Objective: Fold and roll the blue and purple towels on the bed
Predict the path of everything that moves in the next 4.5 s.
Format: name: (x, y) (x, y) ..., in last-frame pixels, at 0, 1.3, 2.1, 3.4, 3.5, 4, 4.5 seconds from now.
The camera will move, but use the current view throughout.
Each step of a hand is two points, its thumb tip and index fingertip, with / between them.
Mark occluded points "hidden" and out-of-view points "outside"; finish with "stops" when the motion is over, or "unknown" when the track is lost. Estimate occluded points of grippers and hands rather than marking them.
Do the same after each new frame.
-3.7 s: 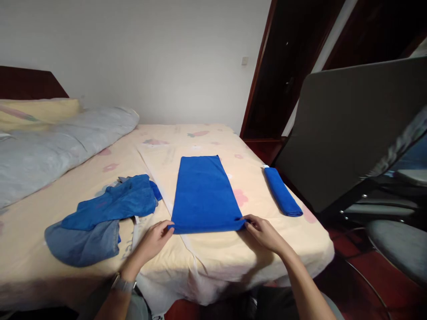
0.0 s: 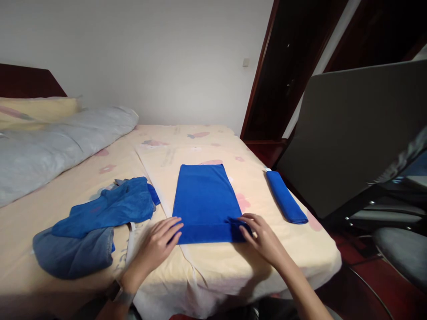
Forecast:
royal blue towel: (206, 204) (205, 194) (207, 197) (207, 203) (207, 198) stops
left hand: (178, 234)/(185, 225) (176, 213)/(173, 220) (178, 213)/(171, 216) (176, 231)/(181, 225) (177, 216)/(177, 212) (179, 210)/(174, 217) (181, 207)/(175, 209)
right hand: (244, 227)/(238, 218) (241, 210)/(240, 207) (246, 211)/(248, 211) (248, 224)/(241, 218) (245, 210)/(242, 207) (239, 205)/(242, 212) (244, 206)/(243, 201)

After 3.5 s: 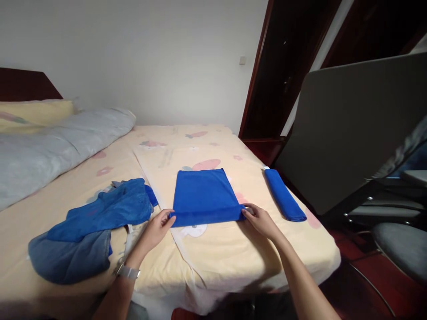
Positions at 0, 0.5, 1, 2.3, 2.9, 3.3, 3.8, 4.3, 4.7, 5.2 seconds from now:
royal blue towel: (205, 198) (204, 196) (206, 196) (207, 210) (205, 201) (206, 199) (206, 201) (211, 210) (209, 223) (209, 216)
left hand: (175, 217)/(175, 213) (177, 211)/(173, 218) (179, 208)/(173, 210) (171, 244)/(183, 230) (176, 212)/(172, 207) (178, 208)/(176, 212) (179, 207)/(176, 211) (179, 217)/(176, 217) (175, 232)/(174, 232) (172, 234)/(178, 227)
right hand: (243, 209)/(240, 207) (237, 205)/(240, 212) (242, 205)/(241, 201) (252, 234)/(236, 218) (239, 204)/(238, 202) (237, 204)/(239, 202) (239, 202)/(239, 199) (245, 214)/(241, 210) (247, 227)/(244, 222) (249, 225)/(243, 217)

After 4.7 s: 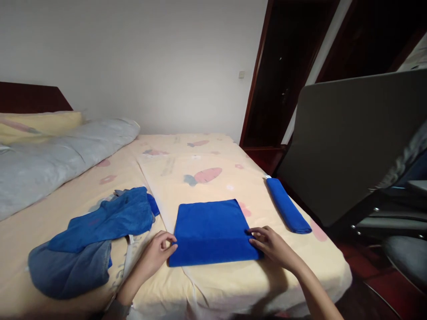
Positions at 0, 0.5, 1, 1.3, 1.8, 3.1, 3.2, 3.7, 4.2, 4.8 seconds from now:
royal blue towel: (211, 234) (212, 226) (210, 219) (211, 220) (213, 226) (209, 221) (209, 220) (212, 225) (237, 209) (283, 199)
right hand: (251, 238)/(247, 233) (253, 236)/(246, 228) (242, 218)/(243, 216) (242, 219)/(242, 214) (249, 222)/(246, 218) (246, 214)/(244, 210) (243, 213)/(243, 209) (250, 226)/(246, 222) (286, 220)/(284, 212) (290, 213)/(294, 217)

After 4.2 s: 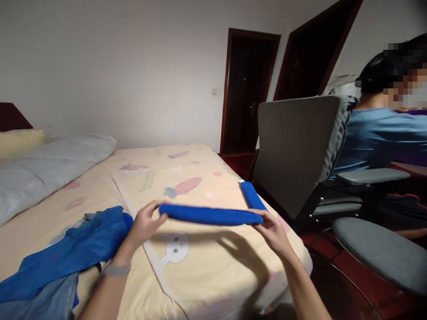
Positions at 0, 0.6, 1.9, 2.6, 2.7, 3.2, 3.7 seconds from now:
royal blue towel: (211, 216) (253, 202) hidden (253, 205) stops
teal-blue towel with pink mark: (72, 251) (72, 251) (52, 257) (59, 255) (64, 253) (143, 272) (173, 268)
left hand: (169, 210)/(170, 201) (165, 245)/(167, 245) (92, 253)/(96, 248) (97, 255)/(97, 254) (105, 250)/(109, 246) (194, 282)/(206, 268) (160, 249)/(159, 244)
right hand: (250, 220)/(249, 213) (259, 213)/(263, 216) unknown

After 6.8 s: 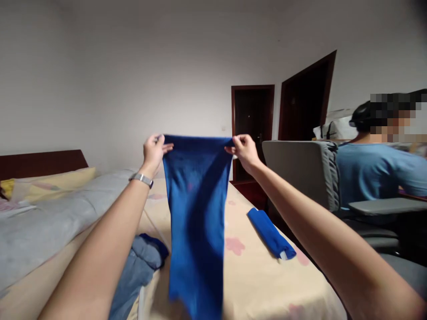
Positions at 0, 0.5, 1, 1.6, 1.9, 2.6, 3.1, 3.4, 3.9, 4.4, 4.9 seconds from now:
teal-blue towel with pink mark: (197, 218) (202, 203) (209, 252) (211, 257) (211, 254) (213, 260) (212, 258) (211, 257) (211, 249) (212, 253) (213, 255)
left hand: (164, 136)/(164, 136) (176, 228)/(178, 223) (177, 296)/(180, 293) (187, 278)/(186, 281) (188, 284)/(186, 288) (190, 295)/(190, 290) (186, 306)/(188, 309) (185, 316)/(192, 307) (187, 277)/(186, 282) (190, 287)/(190, 283) (188, 296)/(190, 291)
right hand: (233, 136)/(237, 140) (238, 223)/(236, 220) (250, 282)/(243, 282) (242, 268)/(247, 278) (245, 271)/(250, 282) (251, 280)/(256, 289) (250, 286)/(246, 282) (257, 301)/(244, 292) (246, 265)/(246, 270) (251, 275)/(251, 278) (251, 279)/(251, 275)

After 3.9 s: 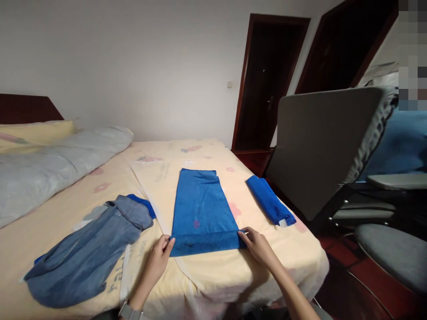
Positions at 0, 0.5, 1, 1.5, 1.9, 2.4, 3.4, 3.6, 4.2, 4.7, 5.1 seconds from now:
teal-blue towel with pink mark: (203, 213) (204, 217) (204, 219) (204, 218) (203, 216) (203, 207) (202, 208) (202, 207) (200, 202) (201, 200) (202, 206)
left hand: (174, 240)/(173, 243) (178, 249)/(178, 243) (175, 256)/(178, 250) (176, 266)/(179, 262) (170, 257)/(176, 256) (177, 235)/(175, 230) (170, 250)/(180, 238) (170, 244)/(179, 236) (175, 234)/(177, 225) (178, 220)/(176, 223) (177, 224)/(176, 230)
right hand: (240, 230)/(239, 234) (244, 239)/(244, 241) (244, 242)/(244, 238) (251, 254)/(241, 245) (248, 244)/(241, 242) (237, 225)/(237, 225) (245, 241)/(233, 230) (241, 233)/(234, 229) (234, 219)/(238, 227) (232, 216)/(231, 215) (236, 218)/(235, 221)

